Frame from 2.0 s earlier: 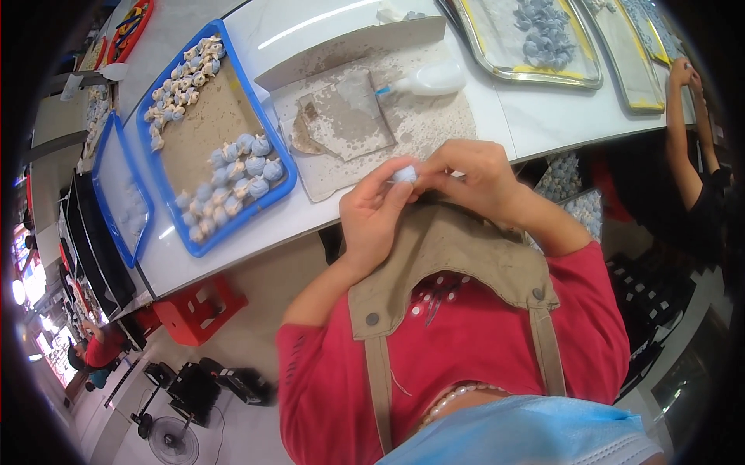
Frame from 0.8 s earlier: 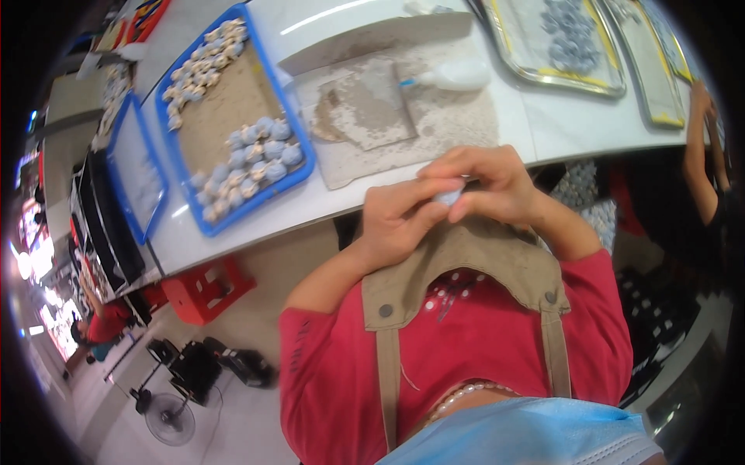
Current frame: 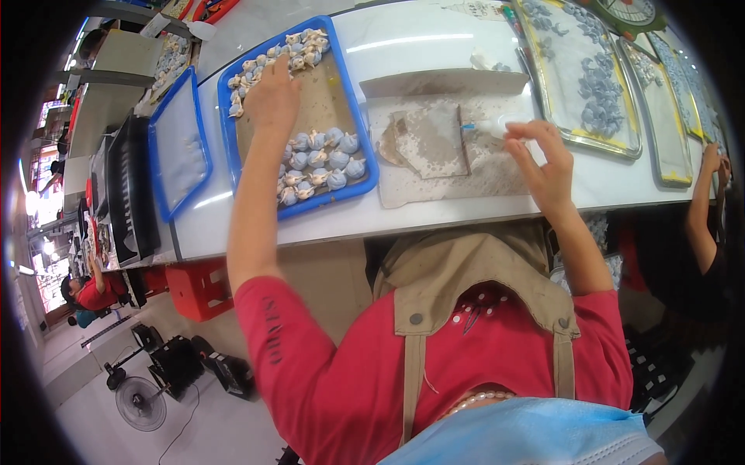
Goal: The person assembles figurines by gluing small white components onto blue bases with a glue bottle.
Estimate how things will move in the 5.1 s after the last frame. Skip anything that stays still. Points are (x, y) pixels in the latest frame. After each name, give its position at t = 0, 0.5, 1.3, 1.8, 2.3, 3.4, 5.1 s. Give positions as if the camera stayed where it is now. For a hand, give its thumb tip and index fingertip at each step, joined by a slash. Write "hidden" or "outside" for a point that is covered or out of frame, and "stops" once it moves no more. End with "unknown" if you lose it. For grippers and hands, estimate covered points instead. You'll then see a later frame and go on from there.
white glue bottle with blue tip: (512, 127) (514, 139) (531, 210) (532, 206) (533, 205) (512, 133) (512, 133)
small blue and white figurine: hidden (408, 153) (458, 200) (458, 197) (460, 200) (474, 200) (479, 200)
left hand: (296, 79)/(285, 61) (412, 159)/(409, 132) (467, 213)/(459, 185) (464, 208)/(457, 181) (463, 208)/(458, 185) (473, 213)/(472, 185) (476, 208)/(476, 180)
right hand: (512, 143)/(511, 128) (510, 149)/(520, 128) (515, 216)/(537, 198) (519, 211)/(540, 194) (517, 210)/(541, 195) (584, 112)/(588, 103) (496, 205)/(503, 188)

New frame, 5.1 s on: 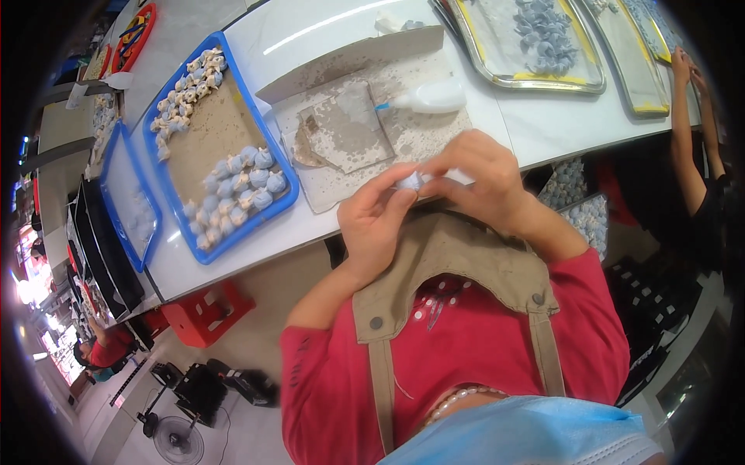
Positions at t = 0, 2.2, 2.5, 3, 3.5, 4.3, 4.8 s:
white glue bottle with blue tip: (433, 99) (441, 99) (453, 115) (480, 175) (468, 176) (474, 172) (437, 100)
small blue and white figurine: hidden (278, 159) (380, 174) (393, 180) (390, 182) (391, 182) (404, 216)
left hand: (409, 191)/(404, 160) (245, 162)/(247, 136) (363, 183)/(372, 149) (402, 195)/(388, 163) (399, 196)/(386, 166) (392, 189)/(385, 166) (394, 232)/(389, 195)
right hand: (430, 184)/(432, 165) (441, 105)/(441, 78) (447, 129)/(458, 101) (459, 185)/(486, 157) (449, 185)/(475, 159) (455, 180)/(481, 156) (445, 93)/(457, 81)

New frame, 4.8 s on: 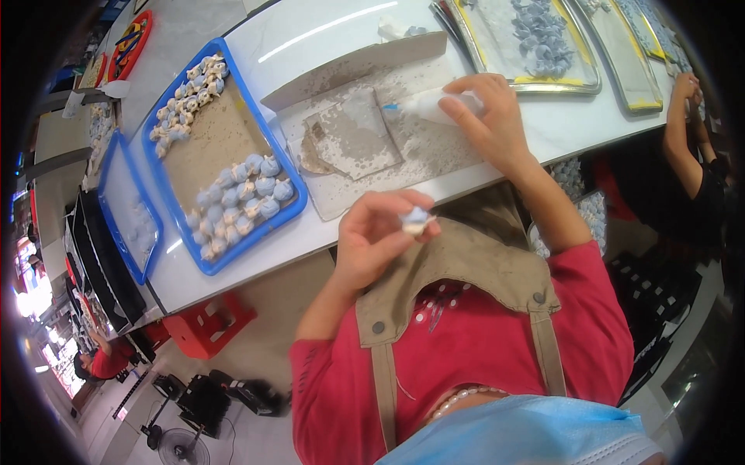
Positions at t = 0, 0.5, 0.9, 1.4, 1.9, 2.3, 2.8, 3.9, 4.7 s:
white glue bottle with blue tip: (442, 106) (439, 93) (439, 93) (439, 93) (439, 93) (439, 93) (439, 93) (439, 93) (479, 124)
small blue and white figurine: (416, 221) (436, 194) (421, 179) (405, 184) (414, 185) (432, 195) (448, 209) hidden (202, 181)
small blue and white figurine: hidden hidden hidden hidden hidden hidden hidden (181, 129) (405, 178)
small light blue cap piece: hidden (523, 28) (435, 180) (409, 182) (411, 185) (423, 196) (436, 211) hidden hidden
left hand: (406, 237)/(400, 200) (429, 208)/(430, 179) (421, 194)/(411, 160) (410, 191)/(401, 160) (411, 194)/(408, 166) (423, 209)/(419, 176) (432, 222)/(433, 195) (188, 132)/(176, 128) (400, 183)/(402, 163)
right hand: (450, 98)/(461, 86) (513, 30)/(527, 22) (450, 180)/(432, 151) (426, 192)/(413, 171) (435, 190)/(434, 185) (440, 197)/(433, 160) (447, 229)/(427, 184) (450, 107)/(450, 94) (471, 138)/(483, 113)

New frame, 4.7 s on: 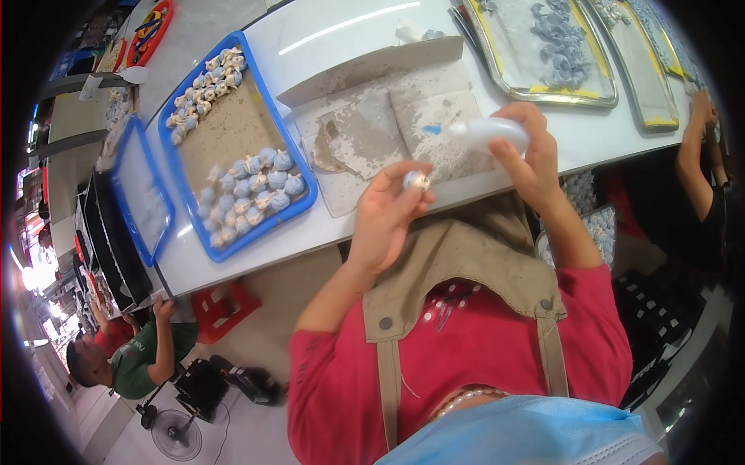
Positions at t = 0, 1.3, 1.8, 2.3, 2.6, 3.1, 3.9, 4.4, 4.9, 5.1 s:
white glue bottle with blue tip: (491, 133) (493, 186) (490, 184) (457, 118) (450, 105) stops
small blue and white figurine: (416, 181) (411, 187) (408, 188) (403, 191) (407, 184) (412, 168) (413, 178) (423, 175) (420, 183) (419, 190)
small light blue cap piece: hidden hidden hidden hidden (551, 54) (436, 168) (415, 182) (425, 178) (421, 184) (420, 190)
left hand: (410, 186)/(413, 167) (416, 198)/(406, 171) (411, 196)/(403, 171) (404, 208)/(393, 178) (410, 202)/(402, 170) (425, 196)/(406, 150) (426, 192)/(415, 156) (424, 187)/(418, 155) (425, 191)/(423, 160) (424, 196)/(425, 166)
right hand: (483, 146)/(496, 122) (474, 190)/(501, 167) (473, 188)/(502, 166) (462, 117)/(473, 103) (545, 51)/(548, 41) (459, 159)/(446, 149) (435, 186)/(431, 172) (440, 187)/(443, 173) (442, 191)/(441, 182) (450, 189)/(447, 179)

